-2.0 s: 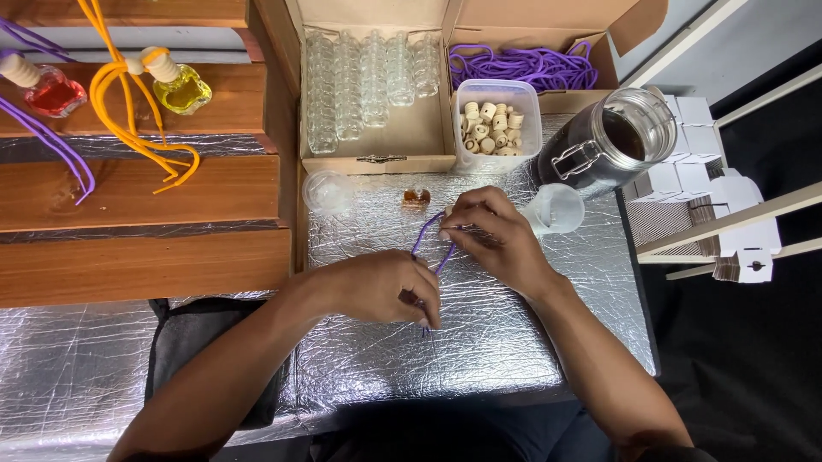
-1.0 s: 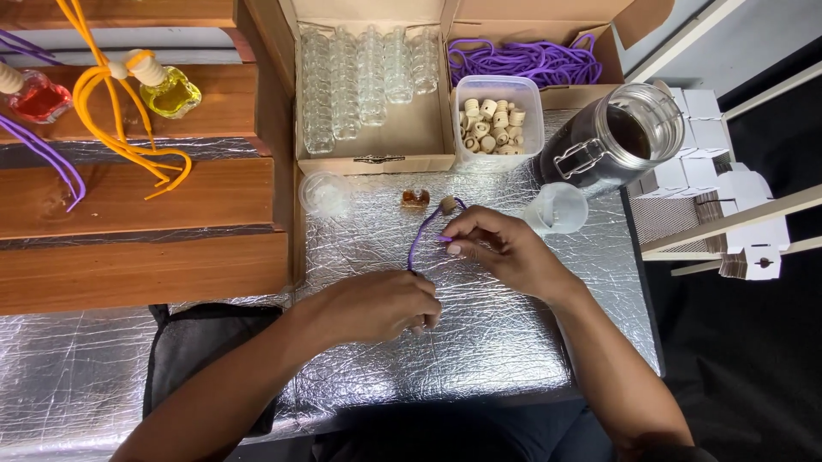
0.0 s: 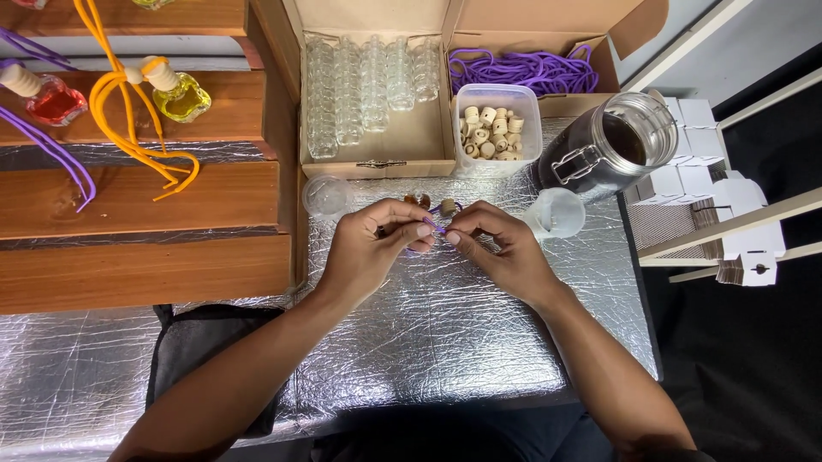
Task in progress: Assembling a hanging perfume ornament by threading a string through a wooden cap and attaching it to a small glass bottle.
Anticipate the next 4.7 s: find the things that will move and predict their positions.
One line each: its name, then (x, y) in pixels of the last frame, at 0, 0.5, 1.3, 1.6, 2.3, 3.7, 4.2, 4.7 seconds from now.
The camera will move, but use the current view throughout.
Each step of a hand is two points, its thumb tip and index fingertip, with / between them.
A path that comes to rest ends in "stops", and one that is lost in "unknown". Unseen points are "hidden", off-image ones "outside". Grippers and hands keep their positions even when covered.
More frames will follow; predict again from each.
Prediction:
purple cord: (437, 228) (435, 230) (439, 249) (439, 250) (438, 252) (447, 243) stops
left hand: (428, 230)/(430, 219) (430, 232)/(431, 220) (433, 242)/(436, 235) (433, 246)/(433, 218) (422, 232)/(434, 219) (436, 254)/(445, 253) (441, 260)/(450, 258) (434, 257)/(441, 256)

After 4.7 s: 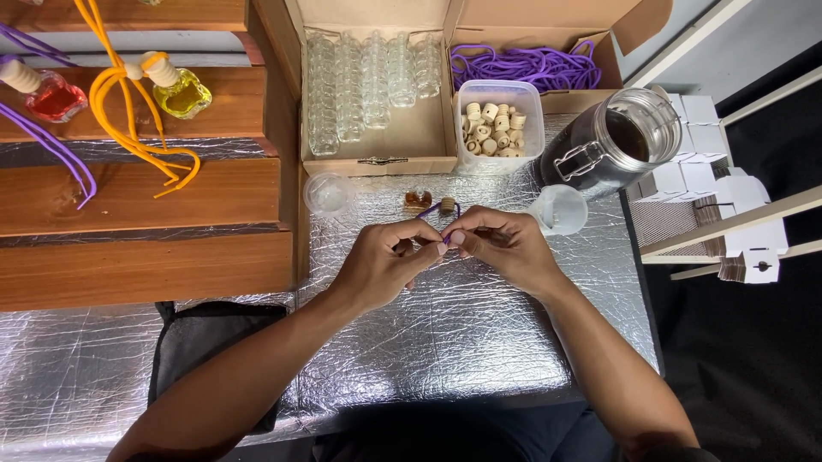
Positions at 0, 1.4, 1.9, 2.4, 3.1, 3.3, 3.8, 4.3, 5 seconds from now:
purple cord: (446, 240) (444, 245) (451, 237) (454, 226) (450, 222) (450, 223) (447, 224) (450, 218) (443, 217)
small wooden bead: hidden hidden hidden hidden hidden hidden hidden (469, 257) (451, 223)
left hand: (435, 254)/(442, 253) (442, 244)/(452, 247) (438, 253)/(446, 252) (445, 247)/(456, 247) (440, 238)/(447, 245) (440, 238)/(448, 244) (437, 239)/(445, 247) (443, 236)/(450, 241) (434, 233)/(442, 231)
right hand: (454, 236)/(445, 234) (451, 232)/(452, 238) (454, 229)/(457, 236) (475, 216)/(470, 217) (516, 125)/(516, 126) (518, 124)/(515, 128) (503, 140)/(513, 141) (471, 261)/(461, 253) (452, 236)/(456, 223)

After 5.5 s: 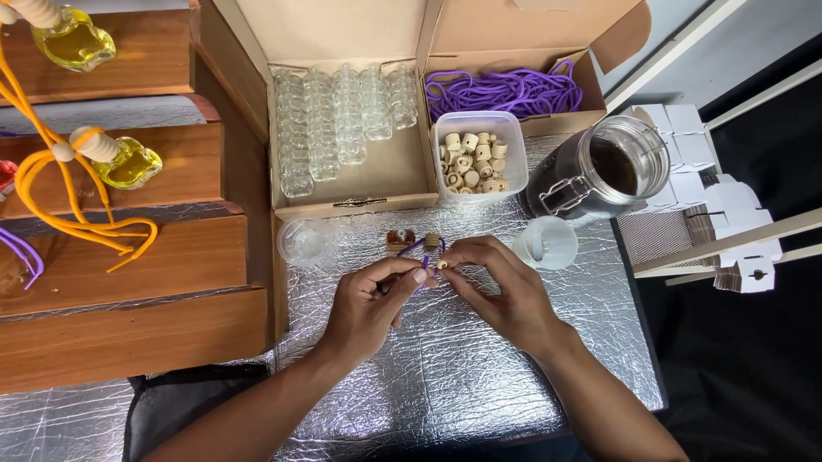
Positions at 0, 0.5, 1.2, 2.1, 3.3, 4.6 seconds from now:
purple cord: (424, 262) (427, 262) (430, 265) (421, 277) (427, 278) (444, 270)
small wooden bead: (442, 264) (455, 266) (449, 261) (425, 272) (431, 274) hidden
right hand: (447, 275)/(446, 260) (458, 271)/(451, 260) (454, 270)/(457, 260) (432, 281)/(431, 269) (434, 272)/(436, 278) (478, 245)/(475, 248)

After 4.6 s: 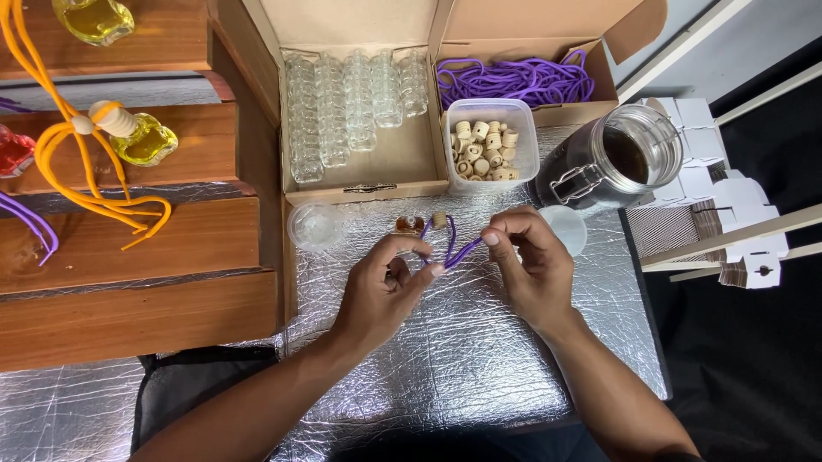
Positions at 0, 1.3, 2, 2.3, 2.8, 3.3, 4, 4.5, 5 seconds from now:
purple cord: (455, 255) (438, 269) (448, 273) (455, 280) (465, 287) (457, 282) (468, 310) (471, 262) (453, 275)
wooden bottle cap: (439, 221) (439, 221) (436, 209) (439, 221) (458, 226) (472, 218) (425, 255) (433, 241) (418, 250)
small wooden bead: hidden (439, 263) (446, 254) (451, 246) (461, 238) (451, 252) (436, 273) (451, 248) (431, 263)
left hand: (433, 270)/(429, 255) (442, 284)/(449, 291) (449, 299)/(454, 306) (459, 316)/(462, 322) (471, 348)/(467, 354) (436, 289)/(442, 288) (423, 269)/(425, 245) (419, 266)/(431, 238) (419, 263)/(429, 254)
right hand: (490, 230)/(486, 234) (452, 256)/(446, 285) (451, 254)/(448, 272) (456, 248)/(450, 263) (464, 242)/(469, 259) (470, 239)/(465, 246) (439, 286)/(437, 277) (451, 261)/(453, 248) (438, 276)/(441, 263)

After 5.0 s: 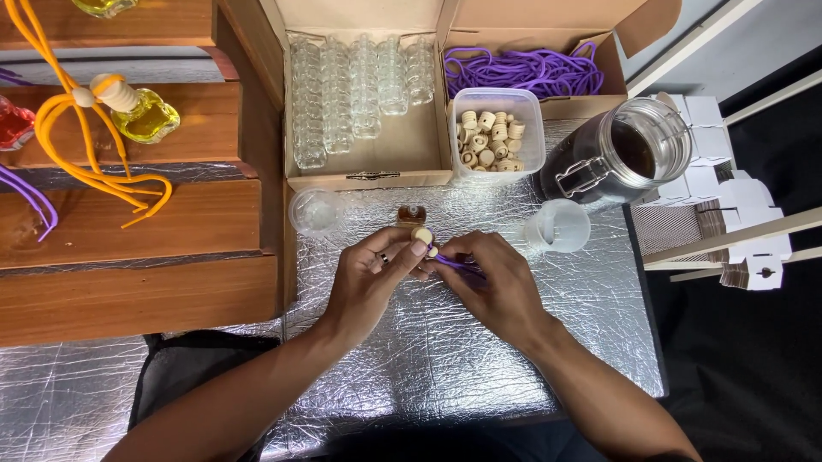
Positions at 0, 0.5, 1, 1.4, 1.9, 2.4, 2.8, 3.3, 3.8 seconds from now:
purple cord: (455, 264) (454, 292) (451, 285) (443, 289) (441, 288) (434, 267) (439, 261) stops
wooden bottle cap: (421, 236) (427, 240) (447, 226) (438, 226) (449, 222) (451, 225) (457, 221) (445, 219) (449, 214)
small wooden bead: (433, 252) (434, 257) (445, 244) (438, 245) (445, 239) (445, 240) (449, 235) stops
left hand: (421, 251)/(431, 242) (423, 250)/(439, 239) (440, 271)/(440, 256) (435, 266)/(443, 267) (437, 267)/(444, 265) (440, 275)/(441, 273) (444, 276)/(443, 279) stops
right hand: (440, 265)/(443, 252) (439, 264)/(426, 266) (448, 250)/(442, 245) (438, 251)/(431, 253) (448, 242)/(439, 243) (448, 242)/(440, 238) (451, 235)/(442, 232) (447, 244)/(437, 249) (450, 237)/(439, 241)

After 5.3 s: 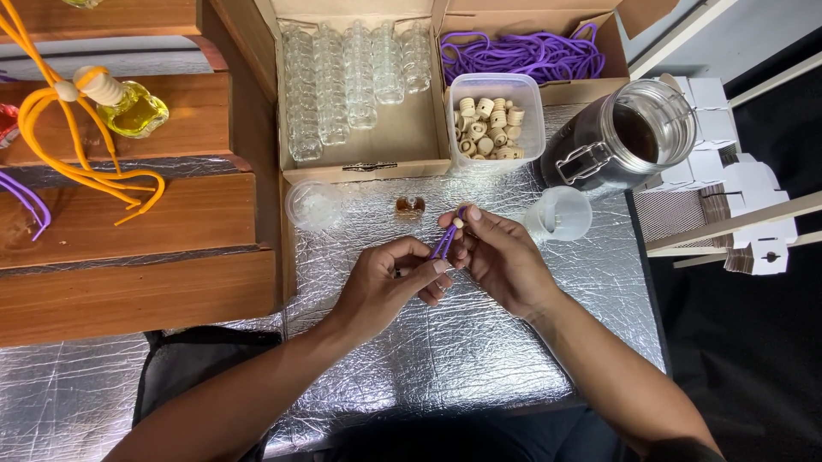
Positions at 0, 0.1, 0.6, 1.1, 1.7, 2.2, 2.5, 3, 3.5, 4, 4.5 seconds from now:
wooden bottle cap: (466, 212) (466, 212) (467, 210) (441, 208) (450, 202) (456, 199) (457, 199) (465, 196) (470, 192) (475, 190) (468, 191)
small wooden bead: (457, 222) (459, 224) (457, 227) (441, 222) (448, 218) (454, 215) (455, 216) (461, 211) stops
right hand: (472, 210)/(447, 221) (473, 210)/(450, 222) (465, 206)/(447, 218) (449, 235)/(437, 242) (453, 222)/(444, 230) (458, 218)/(449, 223) (460, 219)/(451, 223) (465, 213)/(455, 212) (470, 211)/(459, 207) (473, 209)/(461, 202) (467, 210)/(453, 208)

